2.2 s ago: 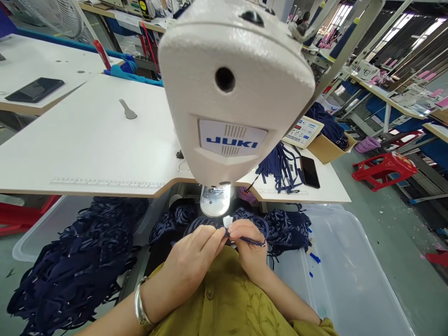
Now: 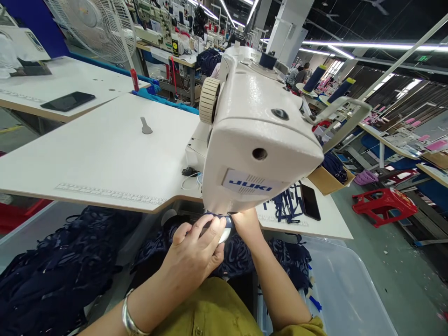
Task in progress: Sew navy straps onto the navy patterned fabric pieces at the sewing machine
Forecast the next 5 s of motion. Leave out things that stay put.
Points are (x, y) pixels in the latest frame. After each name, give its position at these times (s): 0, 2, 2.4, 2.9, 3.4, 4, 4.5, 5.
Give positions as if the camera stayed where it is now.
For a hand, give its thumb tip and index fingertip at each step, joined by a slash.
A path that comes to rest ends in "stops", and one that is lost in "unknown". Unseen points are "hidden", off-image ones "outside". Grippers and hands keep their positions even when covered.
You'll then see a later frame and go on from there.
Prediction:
navy patterned fabric piece: (225, 250) (199, 264) (168, 238) (150, 244) stops
navy patterned fabric piece: hidden hidden (229, 256) (235, 269) (199, 263) (226, 261) (223, 253) (223, 253)
left hand: (221, 238)/(229, 222) (148, 241)/(155, 222) (162, 246)/(159, 238) (208, 258)/(210, 275) (189, 246)/(195, 244) (213, 244)/(219, 224) (200, 245)/(223, 233) (212, 242)/(221, 223)

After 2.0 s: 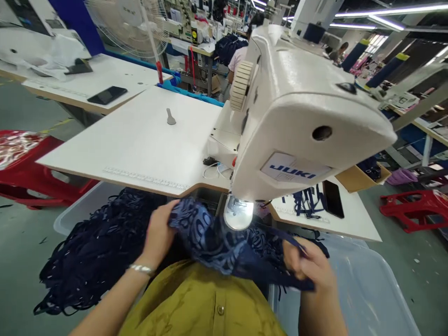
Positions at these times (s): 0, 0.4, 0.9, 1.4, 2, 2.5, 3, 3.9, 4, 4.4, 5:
navy patterned fabric piece: (221, 245) (190, 220) (178, 223) stops
navy patterned fabric piece: hidden (245, 242) (253, 253) (222, 244) (248, 244) (245, 237) (245, 237) (248, 237) (248, 237) (248, 238) (245, 235)
left hand: (175, 221)/(180, 205) (184, 227)/(182, 220) (228, 241)/(229, 256) (213, 227)/(217, 226) (236, 228)/(243, 210) (223, 228)/(245, 219) (235, 226)/(244, 209) (236, 225)/(240, 208) (237, 224)/(240, 208) (238, 226)/(243, 210) (199, 210)/(202, 209)

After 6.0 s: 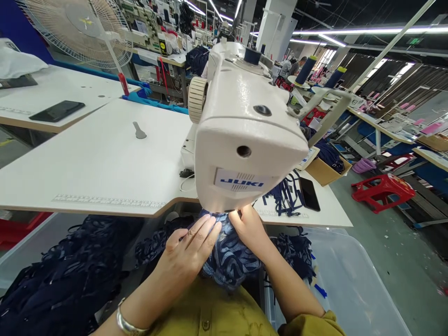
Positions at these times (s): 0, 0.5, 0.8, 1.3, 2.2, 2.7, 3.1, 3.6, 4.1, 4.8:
navy patterned fabric piece: (227, 252) (225, 249) (229, 247) (234, 252) (236, 258) (228, 248) (219, 258) (223, 259) (227, 248) (226, 242)
navy strap: hidden hidden hidden hidden (252, 223) (251, 206) (245, 231) (250, 227) (248, 204) (241, 209)
left hand: (201, 243)/(223, 227) (197, 245)/(220, 226) (198, 244)/(222, 225) (203, 243)/(224, 225) (206, 267)/(226, 250) (219, 257)/(221, 233) (205, 258)/(224, 247) (208, 254)/(227, 239) (215, 247)/(230, 237) (208, 251)/(229, 239)
right hand: (234, 210)/(234, 211) (230, 209)/(229, 208) (250, 194)/(247, 195) (275, 184)/(274, 188) (252, 219)/(246, 243) (248, 205)/(241, 210) (237, 245)/(230, 260) (237, 239)/(223, 236) (237, 207)/(235, 203) (230, 214)/(228, 207)

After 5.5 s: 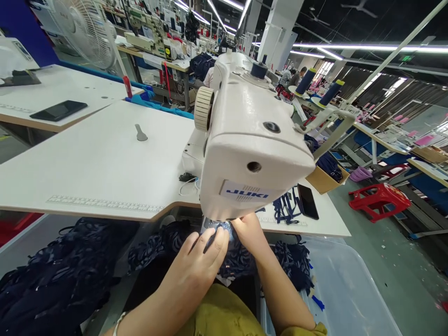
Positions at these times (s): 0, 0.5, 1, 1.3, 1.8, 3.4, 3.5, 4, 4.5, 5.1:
navy patterned fabric piece: (227, 250) (232, 248) (233, 246) (233, 247) (232, 252) (217, 246) (215, 248) hidden hidden (215, 286)
navy strap: hidden hidden hidden hidden hidden hidden hidden (250, 212) (246, 232) (225, 258)
left hand: (218, 252)/(229, 239) (221, 246)/(229, 230) (221, 246)/(228, 230) (225, 245)/(225, 228) (224, 246)/(226, 230) (204, 243)/(194, 220) unknown

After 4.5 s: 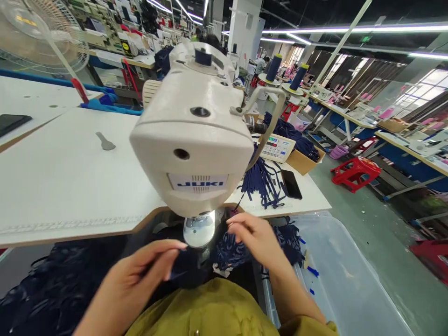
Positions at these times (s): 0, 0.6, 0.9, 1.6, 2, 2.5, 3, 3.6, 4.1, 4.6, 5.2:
navy patterned fabric piece: hidden (201, 282) (206, 282) (200, 270) (202, 269) (202, 271) (200, 270) (195, 256) (206, 249) (213, 248) (215, 248)
navy strap: (228, 224) (209, 253) (211, 256) (219, 249) (211, 235) (230, 240) (221, 232) (209, 223) (209, 221) hidden hidden
right hand: (235, 224)/(233, 223) (208, 247)/(204, 247) (211, 245)/(210, 246) (213, 254)/(207, 239) (218, 250)/(206, 249) (213, 251)/(213, 254) (211, 247)/(209, 247) (207, 232)/(211, 226) (213, 217)/(215, 218) (209, 207)/(203, 210) (208, 205)/(199, 194)

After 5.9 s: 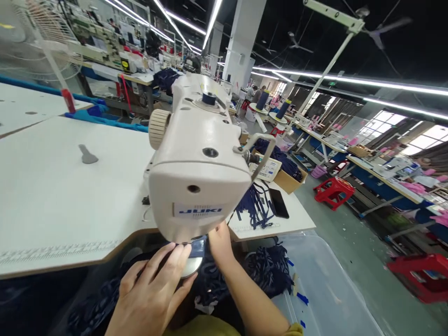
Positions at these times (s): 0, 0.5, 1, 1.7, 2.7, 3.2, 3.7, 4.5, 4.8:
navy patterned fabric piece: (206, 280) (194, 287) (250, 294) (202, 293) (185, 294) (199, 283) (202, 276) (199, 277) (202, 277)
right hand: (208, 221)/(206, 221) (174, 301)/(173, 294) (275, 256)/(266, 268) (205, 257)/(203, 267) (193, 254)/(192, 256) (204, 235)/(203, 233) (206, 230)/(200, 231) (203, 231)/(195, 235) (205, 231)/(197, 232)

